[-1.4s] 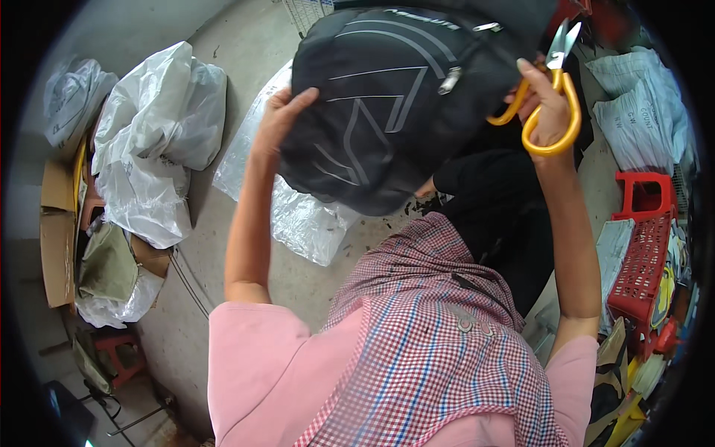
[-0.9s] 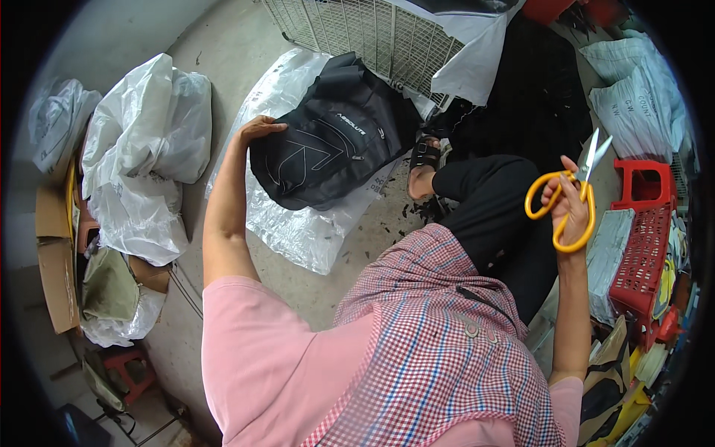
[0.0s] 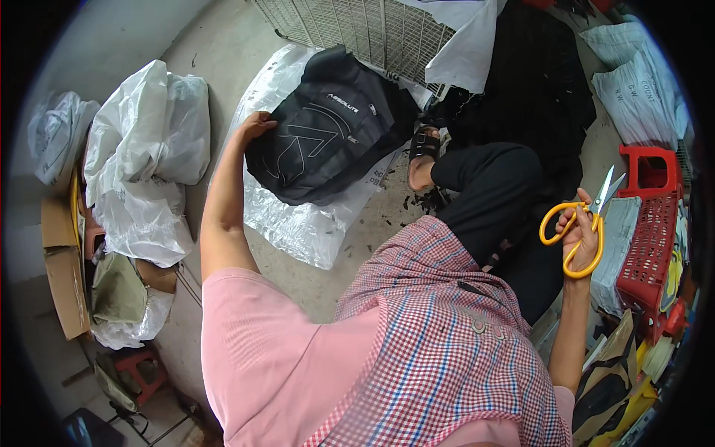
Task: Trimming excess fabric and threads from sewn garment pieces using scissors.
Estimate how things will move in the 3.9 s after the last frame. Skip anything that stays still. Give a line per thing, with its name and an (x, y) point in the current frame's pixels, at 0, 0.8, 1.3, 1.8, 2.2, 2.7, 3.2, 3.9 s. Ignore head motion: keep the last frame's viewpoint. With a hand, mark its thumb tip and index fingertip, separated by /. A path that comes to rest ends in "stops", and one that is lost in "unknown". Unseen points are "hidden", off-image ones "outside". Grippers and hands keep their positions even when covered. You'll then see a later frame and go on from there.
yellow-handled scissors: (584, 222) (576, 228) (592, 216) (595, 216) (591, 209) (565, 257) (562, 272) (616, 280)
black printed backpack panel: (327, 131) (346, 134) (332, 108) stops
black printed backpack panel: hidden (512, 125) (512, 125) (521, 117) (588, 59) (503, 220) (467, 247) (533, 274)
left hand: (277, 120)/(274, 118) (390, 101)/(388, 89) (478, 115)/(473, 108) (502, 92)/(492, 88) (599, 16)/(598, 11) (535, 344)/(531, 341) (583, 227)/(554, 220) (613, 226)/(609, 206)
right hand: (580, 209)/(578, 188) (569, 218)/(566, 204) (595, 206)/(579, 195) (599, 205)/(586, 193) (596, 197)/(583, 187) (553, 251)/(557, 232) (543, 272)/(559, 248) (594, 290)/(607, 264)

